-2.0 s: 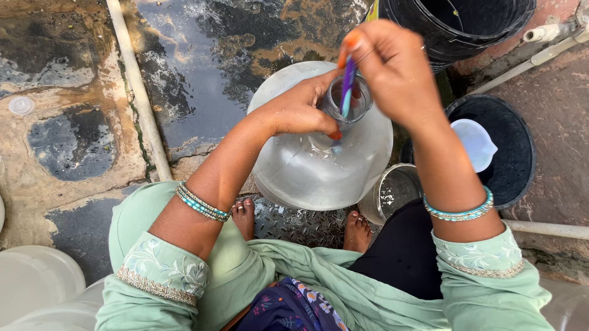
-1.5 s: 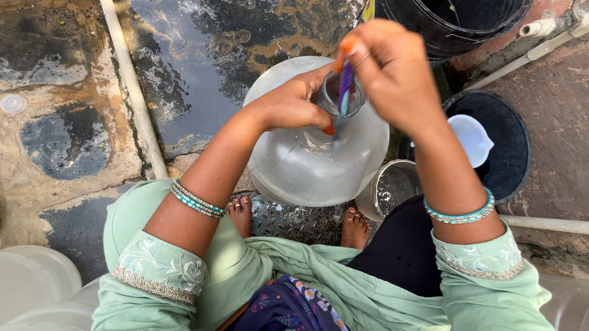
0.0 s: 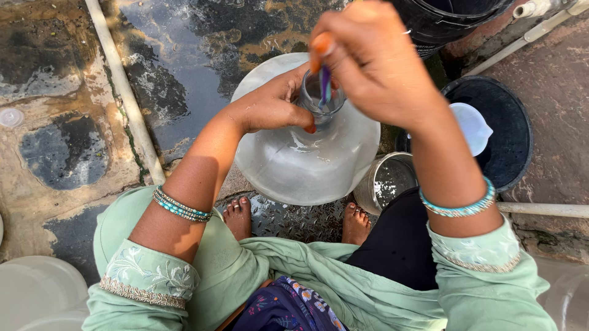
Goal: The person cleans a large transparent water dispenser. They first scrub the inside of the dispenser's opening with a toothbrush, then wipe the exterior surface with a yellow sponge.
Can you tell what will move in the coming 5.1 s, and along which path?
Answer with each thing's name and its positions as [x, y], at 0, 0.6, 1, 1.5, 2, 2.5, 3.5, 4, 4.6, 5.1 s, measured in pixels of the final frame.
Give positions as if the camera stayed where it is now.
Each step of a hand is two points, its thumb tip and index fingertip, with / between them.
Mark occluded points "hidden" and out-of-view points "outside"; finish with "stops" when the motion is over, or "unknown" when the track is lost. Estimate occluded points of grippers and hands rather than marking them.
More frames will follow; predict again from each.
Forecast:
large transparent water dispenser: [306, 132] [309, 129] [305, 129] [294, 132] [300, 149] [302, 146] [302, 143] [300, 143] [294, 145] [292, 150]
purple and teal toothbrush: [325, 83] [334, 80] [328, 80] [319, 70] [319, 103] [325, 91] [328, 96] [323, 99] [323, 95] [326, 86]
left hand: [310, 128]/[338, 69] [309, 124]/[335, 76] [307, 122]/[336, 71] [331, 113]/[316, 67] [317, 150]/[336, 102] [307, 137]/[342, 83] [302, 131]/[338, 78] [299, 132]/[336, 87] [308, 134]/[341, 87] [333, 136]/[333, 81]
right hand: [309, 37]/[316, 56] [303, 35]/[310, 44] [323, 46]/[330, 64] [345, 27]/[333, 36] [318, 53]/[317, 80] [346, 39]/[335, 57] [324, 34]/[323, 61] [308, 53]/[313, 69] [327, 47]/[323, 66] [351, 51]/[345, 54]

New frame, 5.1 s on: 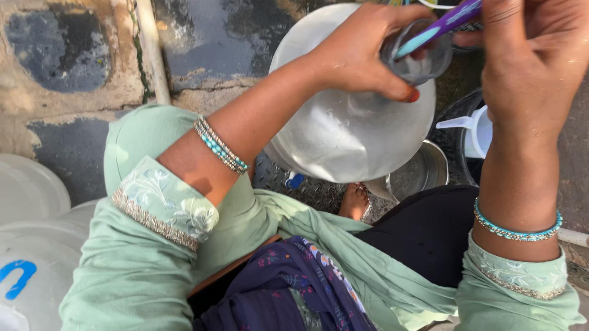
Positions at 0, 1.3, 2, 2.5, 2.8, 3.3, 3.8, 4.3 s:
large transparent water dispenser: [350, 103] [362, 99] [372, 96] [379, 104] [377, 100] [374, 102] [367, 101] [363, 104]
purple and teal toothbrush: [434, 30] [430, 46] [449, 44] [453, 41] outside outside [544, 25] [462, 42]
left hand: [406, 98]/[431, 30] [404, 102]/[442, 41] [417, 104]/[463, 19] [400, 122]/[449, 60] [383, 119]/[436, 60] [412, 107]/[438, 69] [418, 103]/[438, 71] [415, 105]/[434, 72]
right hand: outside outside/[438, 10] [510, 3]/[482, 12] outside/[468, 15] outside outside outside [528, 1]/[504, 18]

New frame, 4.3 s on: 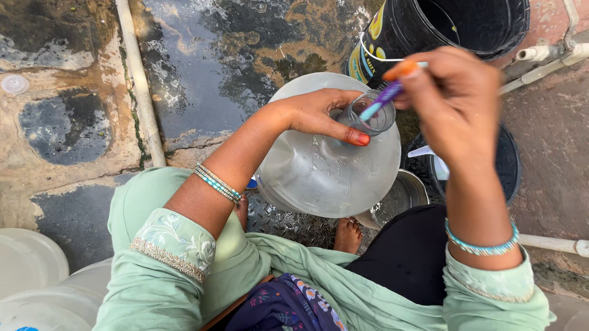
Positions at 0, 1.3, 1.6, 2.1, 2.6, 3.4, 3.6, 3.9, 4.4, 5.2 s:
large transparent water dispenser: [327, 147] [332, 148] [337, 145] [342, 143] [349, 140] [326, 118] [342, 119] [340, 136] [327, 113] [338, 107]
purple and teal toothbrush: [382, 99] [450, 107] [383, 108] [378, 111] [396, 93] [379, 83] [391, 86] [390, 116] [371, 96] [392, 79]
left hand: [364, 144]/[378, 117] [361, 151]/[378, 120] [362, 159]/[370, 73] [354, 169]/[377, 72] [382, 145]/[384, 103] [369, 137]/[366, 78] [384, 122]/[378, 71] [369, 158]/[387, 112] [368, 132]/[356, 72] [376, 111]/[362, 62]
right hand: [415, 72]/[406, 82] [468, 70]/[452, 82] [387, 76]/[385, 97] [392, 92]/[382, 93] [420, 67]/[421, 66] [409, 65]/[396, 64] [415, 80]/[408, 72] [413, 94]/[401, 96] [390, 119]/[379, 103] [422, 71]/[412, 72]

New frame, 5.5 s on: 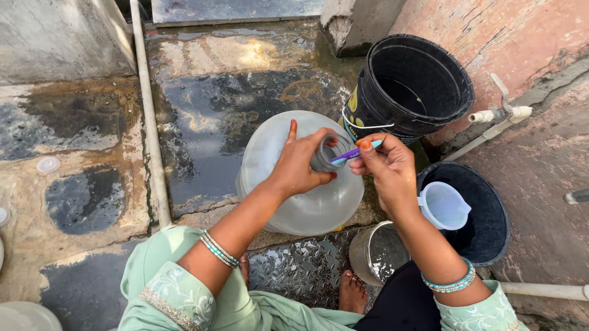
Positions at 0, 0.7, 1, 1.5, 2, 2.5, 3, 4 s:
large transparent water dispenser: [301, 174] [303, 177] [307, 177] [306, 170] [312, 166] [308, 169] [308, 162] [307, 160]
purple and teal toothbrush: [348, 155] [344, 170] [342, 177] [351, 155] [342, 169] [336, 170] [375, 156] [354, 155]
left hand: [333, 179]/[335, 138] [324, 202]/[347, 170] [327, 201]/[351, 166] [333, 185]/[345, 151] [332, 195]/[356, 155] [329, 192]/[354, 159] [324, 185]/[344, 156] [323, 178]/[340, 150]
right hand: [366, 144]/[362, 141] [328, 195]/[329, 184] [342, 167]/[347, 171] [370, 147]/[363, 147] [346, 161]/[344, 157] [330, 164]/[338, 163] [386, 142]/[385, 152] [368, 140]/[366, 145]

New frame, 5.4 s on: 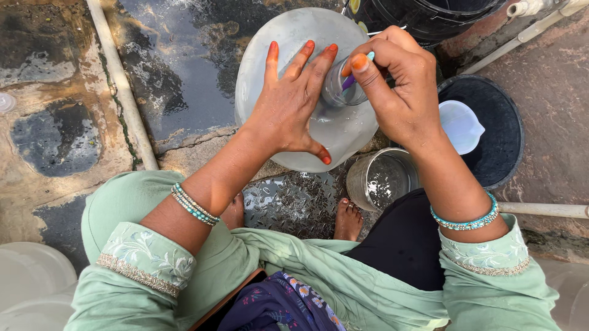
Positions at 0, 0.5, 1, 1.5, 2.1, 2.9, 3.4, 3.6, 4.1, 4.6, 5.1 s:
large transparent water dispenser: [310, 89] [309, 90] [307, 89] [306, 89] [305, 89] [303, 91] [304, 92] [303, 91] [305, 93] [297, 99] [300, 99]
purple and teal toothbrush: [352, 78] [393, 55] [367, 59] [468, 63] [429, 47] [350, 69] [348, 77] [403, 74] [391, 80] [353, 78] [344, 91]
left hand: [326, 165]/[326, 48] [314, 157]/[327, 60] [322, 119]/[320, 51] [319, 113]/[319, 53] [319, 118]/[323, 55] [319, 122]/[323, 59] [319, 121]/[324, 58] [319, 122]/[323, 61] [324, 122]/[326, 62] [337, 128]/[326, 65] [334, 128]/[328, 70]
right hand: [351, 62]/[352, 75] [438, 12]/[416, 40] [401, 27]/[383, 45] [517, 24]/[484, 24] [504, 9]/[481, 15] [364, 22]/[361, 47] [352, 32]/[359, 62] [452, 41]/[436, 63] [437, 51]/[424, 73] [381, 39]/[377, 68] [354, 57]/[361, 82]

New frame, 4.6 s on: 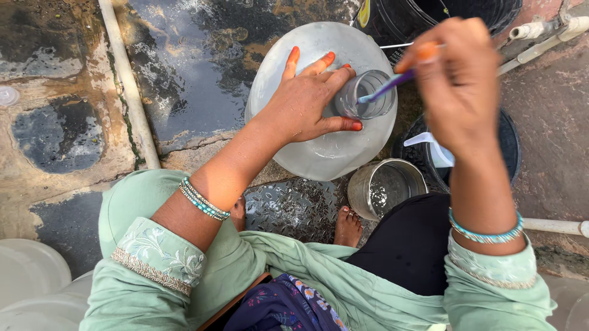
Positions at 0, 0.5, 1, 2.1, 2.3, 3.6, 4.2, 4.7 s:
purple and teal toothbrush: [391, 84] [379, 95] [369, 105] [355, 115] [370, 101] [433, 102] [420, 104] [436, 97]
left hand: [360, 131]/[353, 70] [357, 132]/[353, 74] [360, 130]/[355, 69] [334, 147]/[355, 90] [335, 154]/[359, 80] [343, 138]/[352, 83] [349, 138]/[349, 77] [346, 138]/[341, 90]
right hand: [426, 48]/[414, 76] [397, 63]/[395, 88] [377, 76]/[382, 95] [363, 93]/[362, 104] [385, 73]/[381, 91] [521, 85]/[473, 99] [486, 97]/[453, 107] [493, 104]/[477, 86]

